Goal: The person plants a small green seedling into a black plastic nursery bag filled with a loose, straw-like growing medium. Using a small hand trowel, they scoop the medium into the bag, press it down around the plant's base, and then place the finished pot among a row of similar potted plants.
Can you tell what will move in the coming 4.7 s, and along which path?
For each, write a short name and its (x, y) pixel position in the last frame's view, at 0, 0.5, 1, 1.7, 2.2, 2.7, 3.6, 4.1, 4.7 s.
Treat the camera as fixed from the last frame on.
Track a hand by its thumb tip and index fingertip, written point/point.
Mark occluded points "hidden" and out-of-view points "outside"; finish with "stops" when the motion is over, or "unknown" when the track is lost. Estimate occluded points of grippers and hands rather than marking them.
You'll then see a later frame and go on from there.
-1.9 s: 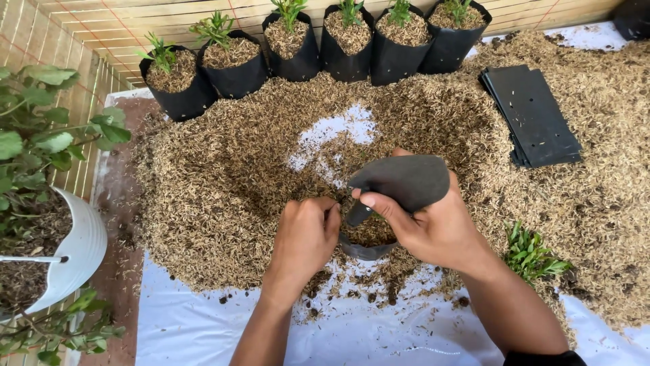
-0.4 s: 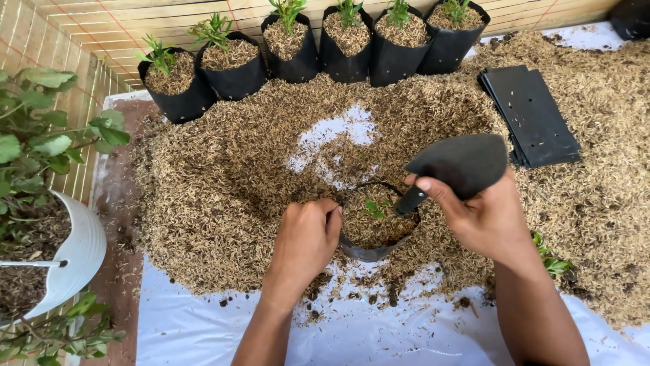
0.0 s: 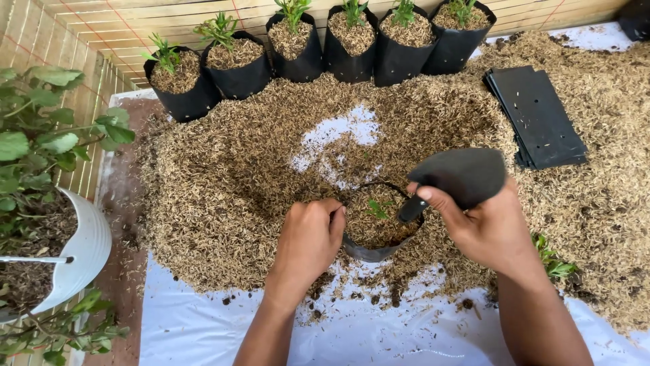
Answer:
black hand trowel: (447, 183) (401, 133) (365, 172) (365, 178) stops
filled black nursery bag with seedling: (380, 222) (380, 220) (377, 221) (377, 215) (293, 166) (127, 107) (108, 117) (119, 130) (148, 130)
left hand: (339, 213)/(345, 218) (349, 224)/(346, 222) (350, 266)/(339, 207) (352, 262)/(338, 205) (315, 237)/(236, 147) (160, 147)/(78, 108) (86, 150)/(92, 142) (71, 139)/(93, 142) (95, 137)/(123, 138)
right hand: (419, 193)/(414, 177) (416, 147)/(416, 145) (384, 185)/(374, 178) (397, 257)/(388, 180) (305, 222)/(286, 140) (164, 153)/(170, 64) (139, 146)/(108, 87) (158, 157)/(140, 109) (181, 162)/(173, 117)

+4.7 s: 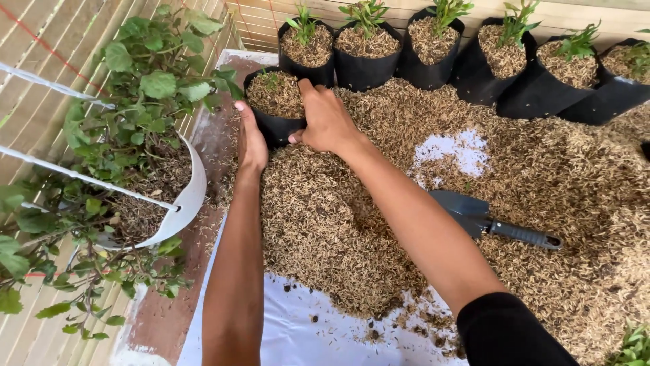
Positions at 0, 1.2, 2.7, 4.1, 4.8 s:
black hand trowel: (482, 222) (490, 223) (498, 209) stops
filled black nursery bag with seedling: (276, 104) (292, 110) stops
black plastic nursery bag: outside outside outside outside (481, 214)
left hand: (236, 100)/(246, 104) (326, 150)/(319, 143) (431, 216)/(432, 167) (472, 231)/(463, 203) (514, 260)/(490, 185)
right hand: (294, 144)/(301, 96) (512, 239)/(517, 230) outside outside (523, 246)/(529, 244)

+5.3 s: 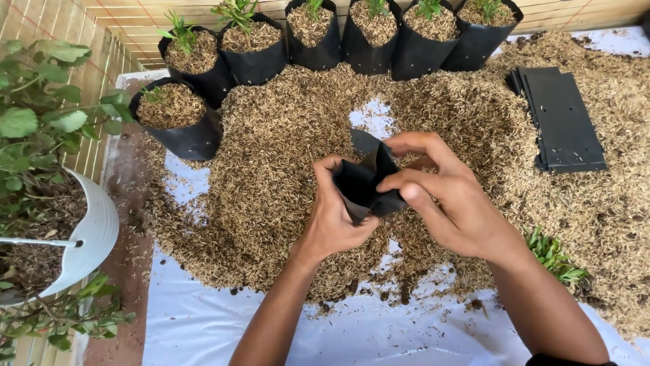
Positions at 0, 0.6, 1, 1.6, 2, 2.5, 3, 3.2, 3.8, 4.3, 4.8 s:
black hand trowel: (364, 142) (364, 142) (394, 149) (392, 148) (391, 147) (437, 108) (466, 132) (467, 137) (431, 155) hidden hidden
black plastic nursery bag: (369, 185) (367, 175) (338, 169) (353, 170) (360, 173) (367, 166) (375, 168) (378, 173) (391, 179) (403, 178) (410, 176)
left hand: (373, 211)/(346, 169) (367, 204)/(341, 160) (352, 201)/(330, 151) (357, 204)/(337, 154) (359, 210)/(340, 158) (370, 197)/(343, 156) (379, 192)/(347, 151) (387, 198)/(357, 156) (387, 175)/(365, 147) (387, 172)/(378, 153) (387, 213)/(379, 211)
right hand: (406, 192)/(381, 192) (400, 140)/(392, 131) (429, 166)/(421, 151) (386, 162)/(379, 154) (387, 158)/(382, 152) (455, 120)/(453, 116) (493, 141)/(485, 125) (492, 146)/(491, 128) (471, 137)/(457, 156) (452, 148)/(475, 178) (491, 145)/(492, 174)

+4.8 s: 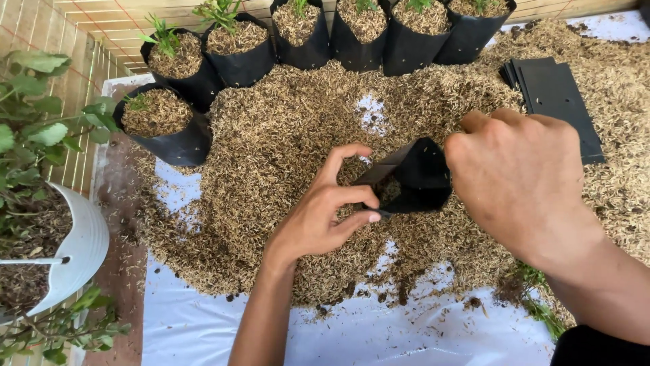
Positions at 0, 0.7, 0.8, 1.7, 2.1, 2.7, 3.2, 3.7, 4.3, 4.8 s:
black hand trowel: hidden (435, 99) (425, 106) (368, 120) (431, 99) (460, 138) (427, 173) (417, 172) (419, 169) (384, 168)
black plastic nursery bag: (404, 180) (386, 181) (386, 182) (391, 185) (390, 183) (392, 190) (392, 186) (394, 183) (392, 184) (390, 194)
left hand: (381, 219)/(373, 216) (379, 208)/(369, 209) (375, 189)/(369, 199) (375, 202)/(376, 194) (377, 199)/(372, 171) (395, 208)/(368, 149) (370, 198)/(356, 143) (360, 187)/(365, 191) (361, 187)/(362, 177) (378, 165)/(387, 174)
right hand: (487, 146)/(489, 175) (465, 100)/(474, 93) (445, 110)/(454, 94) (369, 130)/(368, 128) (441, 107)/(435, 96) (478, 138)/(478, 125) (458, 181)/(444, 175) (456, 160)/(431, 177) (475, 173)/(429, 175) (409, 186)/(395, 187)

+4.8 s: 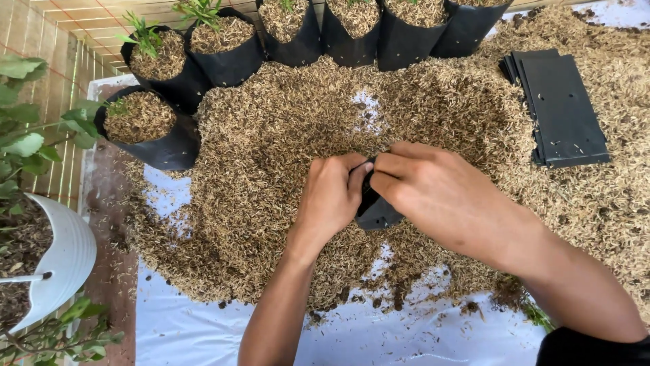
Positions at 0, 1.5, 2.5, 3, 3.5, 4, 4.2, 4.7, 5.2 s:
black hand trowel: (370, 175) (408, 178) (406, 193) (395, 174) (435, 181) (413, 171) (416, 170) (417, 177) (398, 175)
black plastic nursery bag: (378, 201) (387, 194) (388, 202) (386, 197) (390, 194) (387, 194) stops
left hand: (364, 171)/(374, 180) (380, 180)/(381, 164) (373, 166)/(381, 171) (366, 165)/(377, 171) (394, 164)/(400, 159) (385, 159)/(396, 161) (386, 157)/(394, 157) (381, 227)/(381, 212) (379, 216)/(382, 216)
right hand: (397, 193)/(382, 195) (442, 175)/(457, 173) (397, 193)/(388, 186) (388, 175)/(372, 173) (436, 179)/(416, 171) (412, 171)/(400, 170) (413, 171)/(406, 173) (412, 180)/(406, 173) (395, 184)/(382, 172)

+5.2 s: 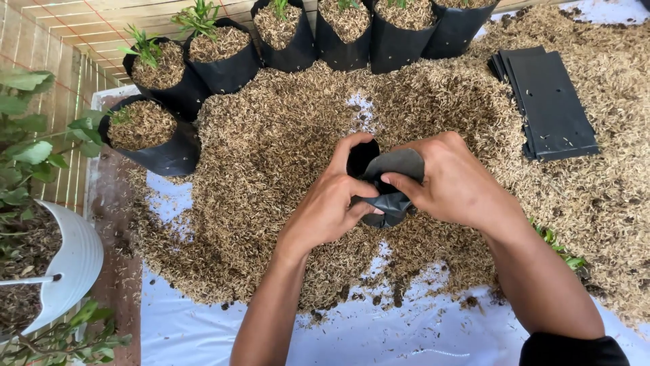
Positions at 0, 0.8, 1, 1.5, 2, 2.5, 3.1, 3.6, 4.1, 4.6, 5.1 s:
black hand trowel: (391, 169) (397, 186) (406, 186) (414, 186) (403, 172) (399, 172) (417, 54) (334, 123) (343, 117) (431, 130) (411, 166)
black plastic nursery bag: (378, 188) (381, 200) (382, 199) (380, 196) (383, 197) (384, 199) (384, 197) (382, 198) (379, 199) (383, 202) (385, 195)
left hand: (375, 209)/(377, 210) (367, 218)/(372, 211) (367, 228)/(373, 221) (374, 236)/(379, 217) (354, 180)/(364, 184) (366, 175)/(375, 192) (366, 180)/(368, 174) (363, 200)/(365, 195) (360, 209)/(350, 183) (380, 245)/(374, 228) (378, 238)/(379, 228)
right hand: (388, 178)/(375, 166) (396, 197)/(389, 191) (401, 196)/(389, 187) (406, 192)/(400, 192) (404, 172)/(396, 168) (393, 177)/(388, 171) (406, 78)/(404, 54) (338, 124)/(338, 117) (341, 125)/(339, 109) (437, 147)/(424, 129) (448, 161)/(429, 156)

